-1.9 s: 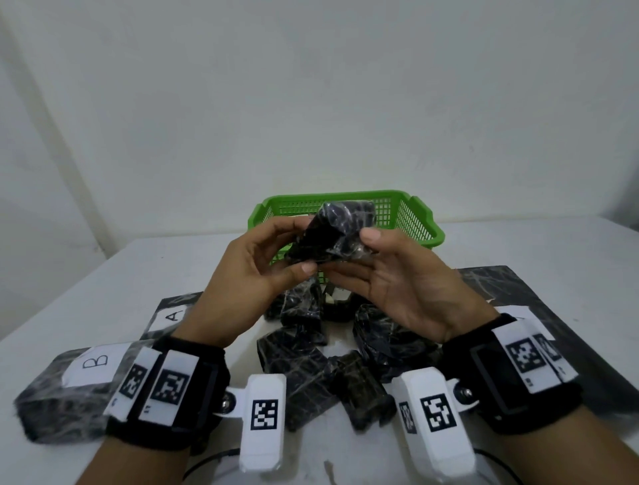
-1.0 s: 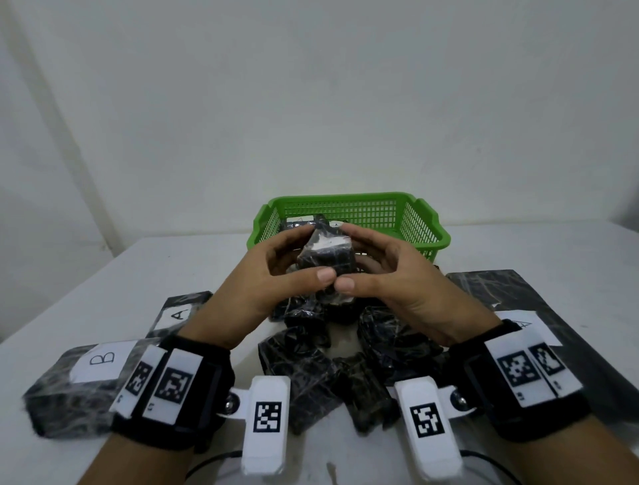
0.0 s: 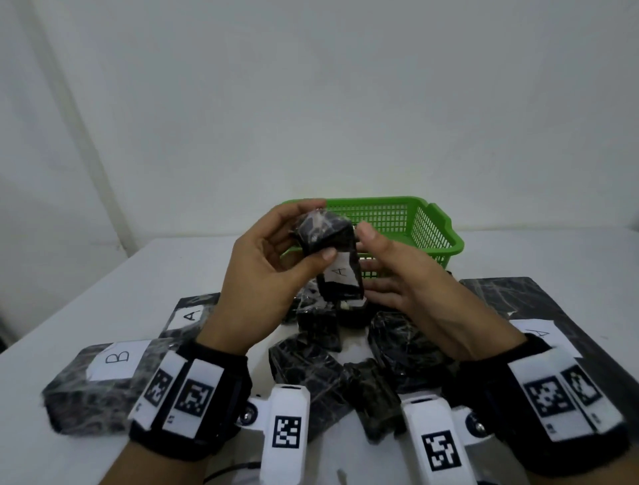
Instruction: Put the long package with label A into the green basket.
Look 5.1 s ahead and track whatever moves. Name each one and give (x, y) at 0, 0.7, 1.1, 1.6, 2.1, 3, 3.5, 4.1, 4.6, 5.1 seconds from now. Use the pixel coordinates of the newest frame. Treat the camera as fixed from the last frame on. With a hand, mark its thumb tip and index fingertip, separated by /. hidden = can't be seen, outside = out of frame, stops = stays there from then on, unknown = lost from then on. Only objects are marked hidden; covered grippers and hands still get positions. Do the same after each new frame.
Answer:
long black wrapped package labeled A: (332, 255) (341, 257) (338, 249) (348, 242) (370, 260) (360, 197) (380, 182) (377, 205) (384, 206) (384, 209)
left hand: (331, 256)/(323, 210) (339, 264)/(329, 231) (316, 231)/(339, 234) (289, 219)/(320, 228) (341, 252)/(341, 232) (335, 189)/(329, 205) (365, 187)/(361, 188) (365, 207)/(358, 210) (373, 211)/(364, 214) (374, 209)/(358, 217)
right hand: (354, 231)/(338, 246) (351, 276)/(350, 235) (344, 285)/(351, 230) (376, 248)/(377, 244) (362, 261)/(369, 230) (386, 199)/(383, 199) (391, 180)/(397, 179) (386, 211)/(401, 208) (395, 212)/(408, 206) (393, 210)/(405, 209)

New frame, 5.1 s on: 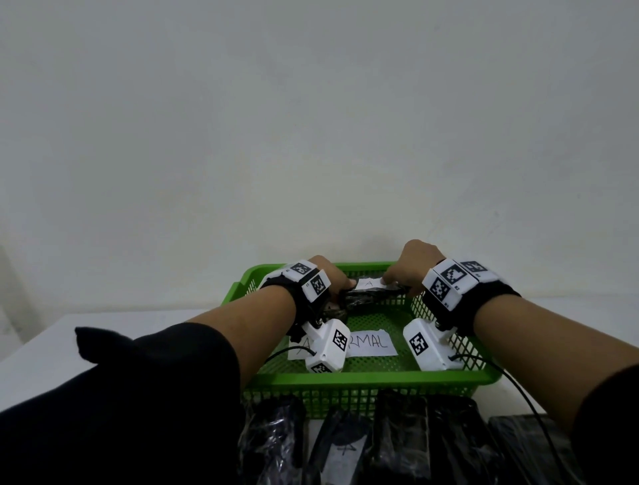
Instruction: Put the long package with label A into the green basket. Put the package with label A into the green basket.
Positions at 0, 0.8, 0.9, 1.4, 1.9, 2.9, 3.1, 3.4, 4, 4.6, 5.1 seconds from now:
long black wrapped package labeled A: (371, 290) (374, 306) (376, 307) (379, 307) (382, 312) stops
left hand: (357, 279)/(337, 290) (367, 291)/(338, 289) (375, 296)/(343, 293) (376, 303)/(344, 289) (370, 227)/(350, 220) outside/(214, 348) outside/(153, 449) outside outside outside/(257, 429) outside/(266, 439)
right hand: (380, 282)/(396, 281) (395, 293)/(405, 291) (394, 293)/(404, 293) (383, 287)/(400, 286) (388, 222)/(407, 199) outside/(303, 343) outside/(211, 438) outside outside outside/(314, 429) outside/(311, 431)

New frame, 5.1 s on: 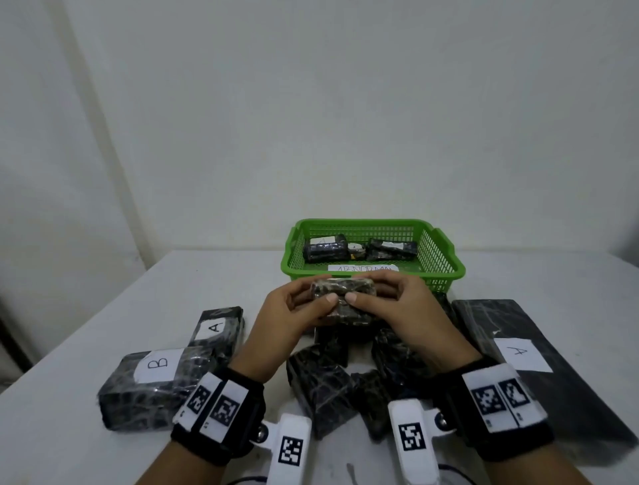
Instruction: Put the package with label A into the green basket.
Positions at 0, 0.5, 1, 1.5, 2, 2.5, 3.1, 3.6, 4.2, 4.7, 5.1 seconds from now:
small brownish wrapped package labeled A: (343, 299) (340, 300) (345, 295) (347, 296) (349, 296) (346, 297) (341, 297) (344, 298) (344, 295) (347, 285) (342, 302)
left hand: (331, 299)/(332, 279) (327, 302)/(329, 279) (334, 318)/(329, 275) (332, 301)/(336, 281) (333, 306)/(335, 281) (344, 318)/(334, 273) (330, 310)/(328, 275) stops
right hand: (349, 298)/(353, 279) (351, 299)/(354, 274) (360, 291)/(353, 278) (355, 301)/(356, 276) (354, 300)/(357, 271) (356, 297)/(359, 276) (353, 305)/(357, 275) (359, 298)/(354, 281) (356, 303)/(360, 271) (364, 283)/(340, 287) (348, 311)/(349, 272)

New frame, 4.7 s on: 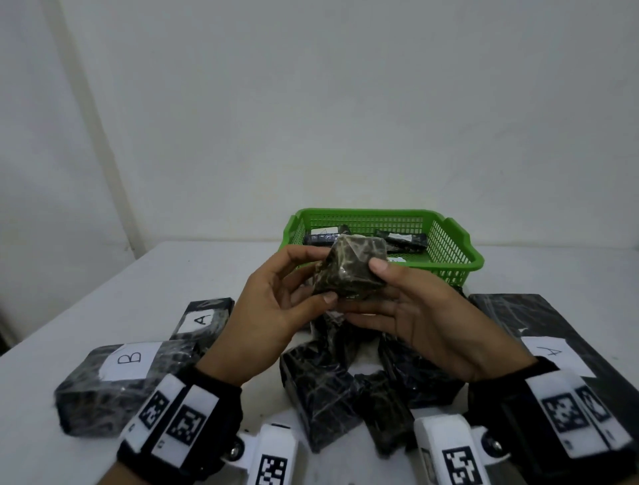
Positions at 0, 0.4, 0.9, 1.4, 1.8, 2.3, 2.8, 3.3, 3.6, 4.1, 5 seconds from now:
small brownish wrapped package labeled A: (351, 266) (346, 287) (341, 275) (344, 289) (351, 288) (340, 283) (348, 274) (342, 270) (347, 265) (333, 223) (318, 248)
left hand: (331, 299)/(326, 263) (333, 295)/(332, 253) (331, 301)/(323, 247) (335, 293)/(328, 247) (347, 306)/(338, 253) (331, 283)/(328, 254) (306, 260)/(338, 264) (315, 273)/(316, 257) (324, 266)/(322, 256) (299, 212)/(286, 213) (293, 235)/(293, 238)
right hand: (371, 265)/(343, 272) (352, 298)/(354, 255) (352, 304)/(352, 253) (350, 301)/(353, 259) (358, 287)/(359, 257) (355, 309)/(353, 252) (360, 283)/(359, 251) (360, 279)/(361, 263) (362, 269)/(359, 262) (345, 220)/(350, 226) (319, 250)/(328, 245)

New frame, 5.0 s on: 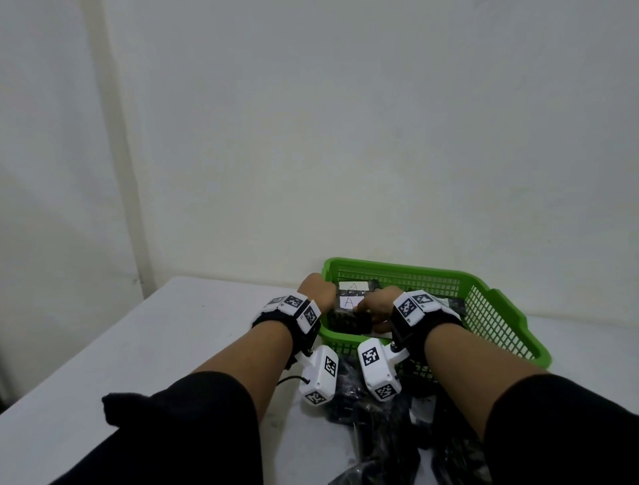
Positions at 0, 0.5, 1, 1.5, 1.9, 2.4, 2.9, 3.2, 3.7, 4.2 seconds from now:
boxy black wrapped package labeled A: (357, 477) (357, 477) (357, 477) (357, 477) (357, 477) (359, 479) (362, 412) (378, 382) (386, 337) (396, 355)
left hand: (324, 292)/(326, 298) (324, 293)/(325, 298) (339, 273)/(316, 285) (357, 319)/(333, 299) (376, 416)/(359, 344) outside/(384, 453) outside/(349, 424) (391, 438)/(377, 379) (402, 367)/(391, 348) (398, 381)/(389, 357)
right hand: (351, 311)/(360, 305) (348, 314)/(364, 309) (369, 281)/(386, 284) (410, 325)/(424, 281) (398, 438)/(415, 347) outside/(386, 484) outside/(408, 420) (411, 445)/(422, 385) (437, 391)/(426, 344) (448, 395)/(428, 355)

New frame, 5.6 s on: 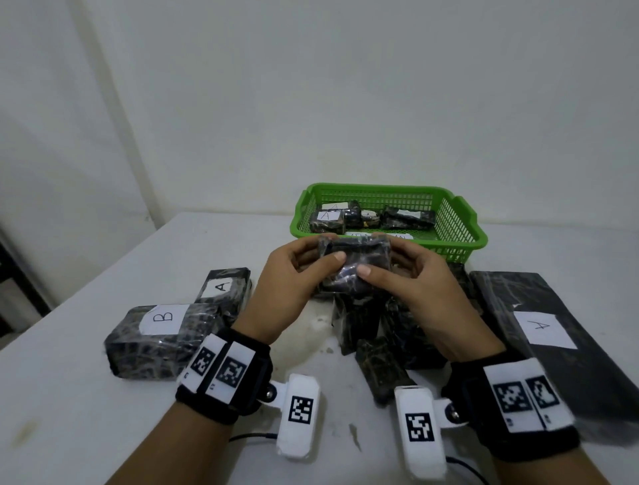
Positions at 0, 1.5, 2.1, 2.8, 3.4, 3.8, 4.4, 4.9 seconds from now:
boxy black wrapped package labeled A: (353, 265) (357, 265) (369, 258) (364, 261) (369, 260) (366, 265) (354, 248) (362, 248)
left hand: (339, 256)/(339, 238) (339, 260)/(337, 231) (358, 277)/(345, 229) (349, 268)/(347, 234) (355, 257)/(350, 233) (351, 268)/(342, 229) (350, 283)/(333, 217) (352, 266)/(335, 221)
right hand: (363, 272)/(369, 238) (369, 272)/(377, 235) (385, 261)/(381, 240) (379, 271)/(386, 220) (366, 271)/(368, 241) (365, 266)/(372, 233) (390, 253)/(364, 255) (376, 265)/(379, 228)

